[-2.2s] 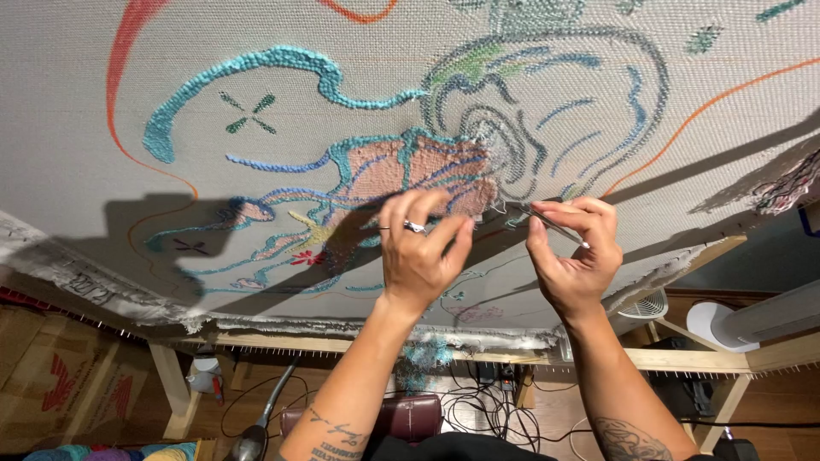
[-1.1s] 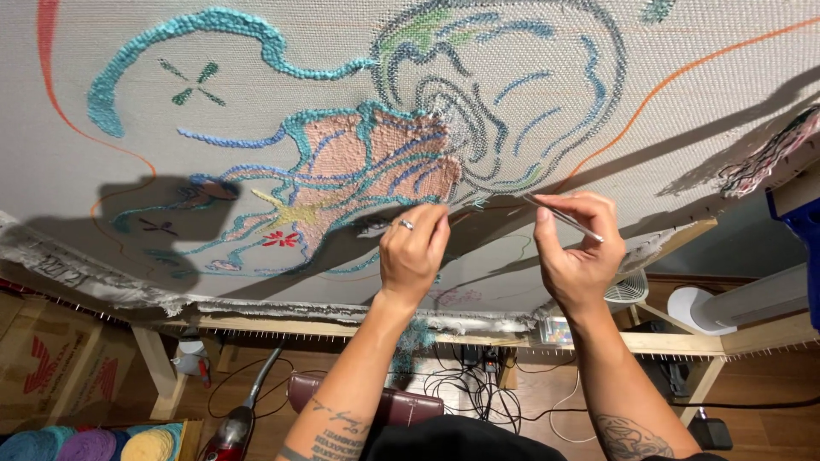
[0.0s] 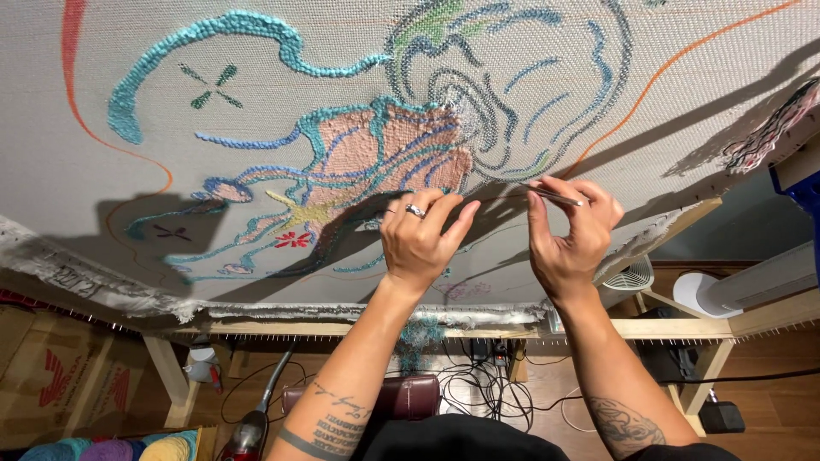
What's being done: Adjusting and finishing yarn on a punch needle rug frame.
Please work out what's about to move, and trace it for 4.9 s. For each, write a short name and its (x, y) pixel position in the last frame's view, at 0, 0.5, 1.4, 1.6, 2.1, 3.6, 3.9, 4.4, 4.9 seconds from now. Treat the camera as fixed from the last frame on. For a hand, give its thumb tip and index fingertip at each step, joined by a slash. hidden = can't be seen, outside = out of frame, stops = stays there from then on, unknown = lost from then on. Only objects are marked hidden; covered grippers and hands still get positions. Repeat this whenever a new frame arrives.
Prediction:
metal tweezers: (551, 195) (480, 179) (488, 184) (484, 173) (489, 173) (495, 175) (471, 167) (496, 180) (473, 166)
left hand: (474, 204)/(457, 198) (461, 168)/(471, 130) (462, 167)/(473, 127) (458, 166)/(472, 126) (460, 161)/(471, 127) (455, 168)/(461, 130) stops
right hand: (529, 189)/(539, 175) (470, 166)/(476, 161) (468, 175)/(477, 177) (467, 164)/(478, 166) (478, 160)/(483, 160) (482, 158)/(486, 160) (459, 155)/(467, 160) (481, 161)/(486, 166) (455, 148)/(465, 154)

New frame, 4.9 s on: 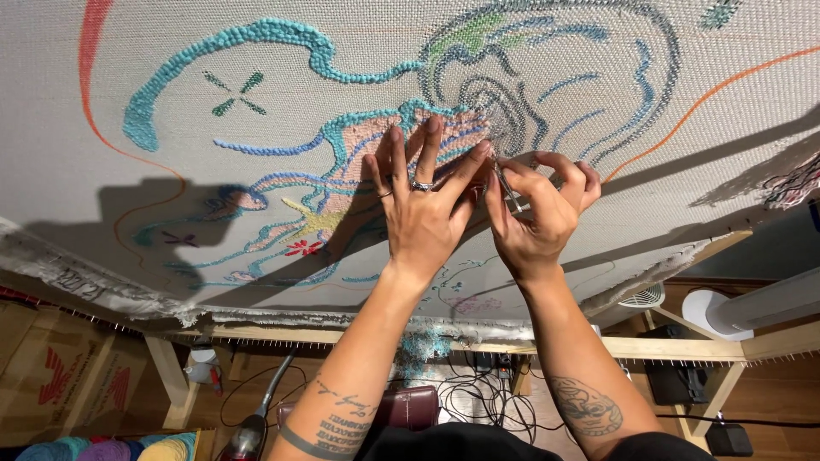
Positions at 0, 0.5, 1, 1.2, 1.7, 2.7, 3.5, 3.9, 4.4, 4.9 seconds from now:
metal tweezers: (506, 186) (523, 198) (528, 197) (508, 185) (529, 193) (517, 190) (531, 206) (509, 190) (505, 192) (525, 207)
left hand: (476, 186)/(492, 149) (480, 188)/(492, 150) (475, 191)/(492, 151) (478, 189)/(493, 151) (477, 191)/(495, 150) (477, 194)/(493, 153) (476, 193)/(487, 162) stops
right hand: (488, 167)/(498, 174) (507, 185)/(516, 188) (512, 175)/(518, 180) (493, 169)/(498, 174) (506, 172)/(518, 178) (506, 170)/(508, 178) (512, 185)/(521, 192) (491, 164)/(495, 175) (487, 167)/(492, 176) (509, 185)/(517, 193)

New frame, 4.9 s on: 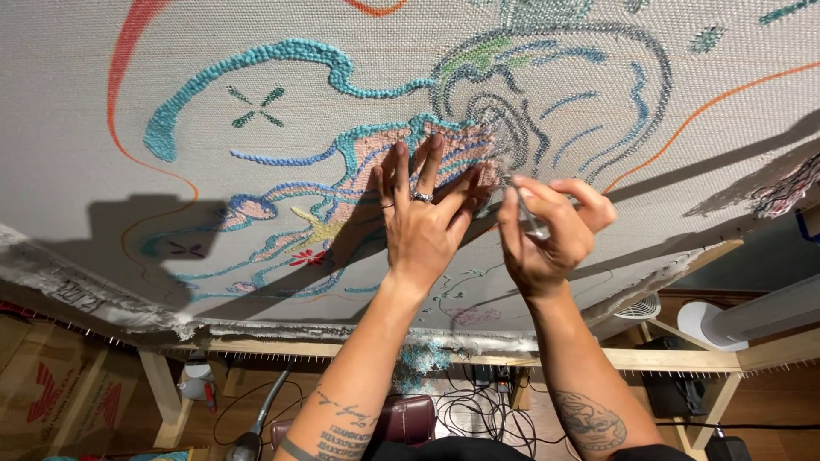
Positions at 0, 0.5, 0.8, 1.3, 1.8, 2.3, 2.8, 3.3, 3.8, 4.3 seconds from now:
metal tweezers: (524, 209) (512, 203) (507, 197) (517, 213) (512, 217) (505, 199) (553, 204) (599, 203) (608, 205) (535, 217)
left hand: (474, 201)/(483, 173) (473, 205)/(486, 174) (474, 202)/(487, 173) (477, 201)/(486, 175) (479, 202)/(480, 185) (476, 205)/(483, 185) (502, 208)/(479, 183) (501, 183)/(503, 177) (524, 186)/(526, 182) (491, 207)/(476, 198)
right hand: (509, 188)/(516, 196) (503, 181)/(504, 192) (494, 182)/(503, 190) (501, 190)/(506, 197) (491, 196)/(498, 203) (490, 181)/(493, 187) (535, 202)/(547, 200) (577, 199)/(591, 197) (583, 199)/(597, 197) (520, 206)/(530, 208)

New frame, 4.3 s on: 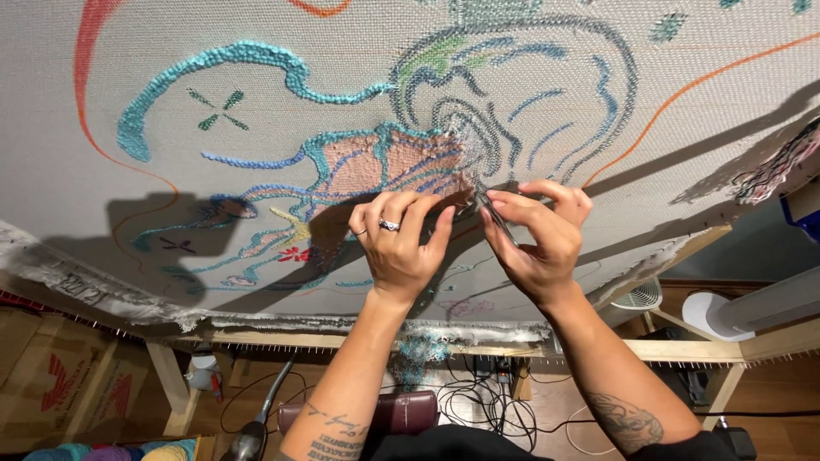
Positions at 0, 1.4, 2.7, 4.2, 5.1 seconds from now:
metal tweezers: (495, 216) (472, 203) (475, 226) (472, 212) (474, 231)
left hand: (455, 206)/(441, 197) (458, 193)/(471, 163) (459, 200)/(465, 162) stops
right hand: (480, 206)/(489, 208) (457, 191)/(463, 193) (457, 201)/(459, 208) (460, 197)/(463, 200) (456, 213)/(457, 218)

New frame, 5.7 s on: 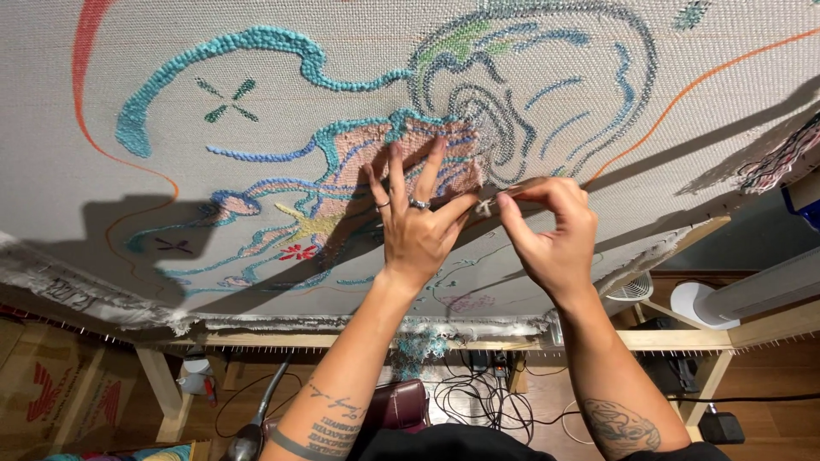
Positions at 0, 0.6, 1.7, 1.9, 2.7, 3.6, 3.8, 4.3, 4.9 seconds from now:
metal tweezers: (519, 199) (497, 202) (498, 208) (488, 201) (491, 206) (517, 207) (494, 204) (514, 211) (500, 206)
left hand: (470, 208)/(472, 201) (472, 197)/(481, 172) (469, 197)/(480, 155) (467, 199)/(478, 155) (468, 201)/(480, 155) (465, 202)/(477, 159) (466, 205)/(477, 159) (464, 200)/(474, 159) (451, 187)/(464, 160)
right hand: (504, 197)/(515, 198) (481, 185)/(486, 191) (481, 190)/(488, 195) (476, 184)/(479, 194) (478, 187)/(481, 199) (505, 191)/(510, 199) (479, 190)/(488, 197) (497, 191)/(503, 193) (486, 190)/(493, 197)

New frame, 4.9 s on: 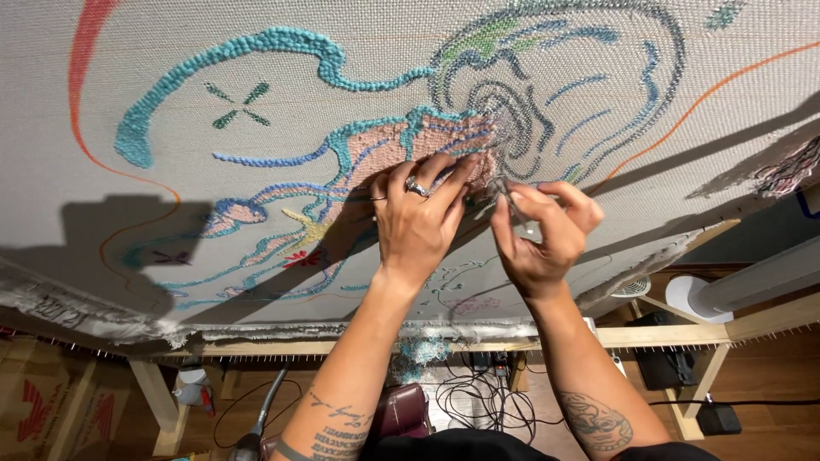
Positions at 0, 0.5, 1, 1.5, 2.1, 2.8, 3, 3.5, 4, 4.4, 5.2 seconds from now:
metal tweezers: (516, 209) (541, 219) (498, 200) (495, 199) (492, 202) (493, 206) (539, 210) (494, 207) (485, 201) (511, 225) (487, 198)
left hand: (462, 189)/(477, 162) (462, 193)/(472, 165) (459, 202)/(469, 166) (456, 202)/(465, 167) (463, 202)/(466, 168) (463, 204)/(464, 170) (463, 205)/(465, 170) (461, 204)/(465, 170) (459, 202)/(463, 169) (457, 206)/(460, 173) (454, 208)/(460, 174)
right hand: (501, 192)/(508, 200) (527, 189)/(529, 196) (489, 179)/(490, 189) (484, 182)/(489, 189) (482, 181)/(483, 191) (484, 182)/(487, 195) (521, 192)/(529, 200) (482, 180)/(485, 193) (470, 179)/(476, 187) (497, 199)/(503, 204) (474, 178)/(479, 184)

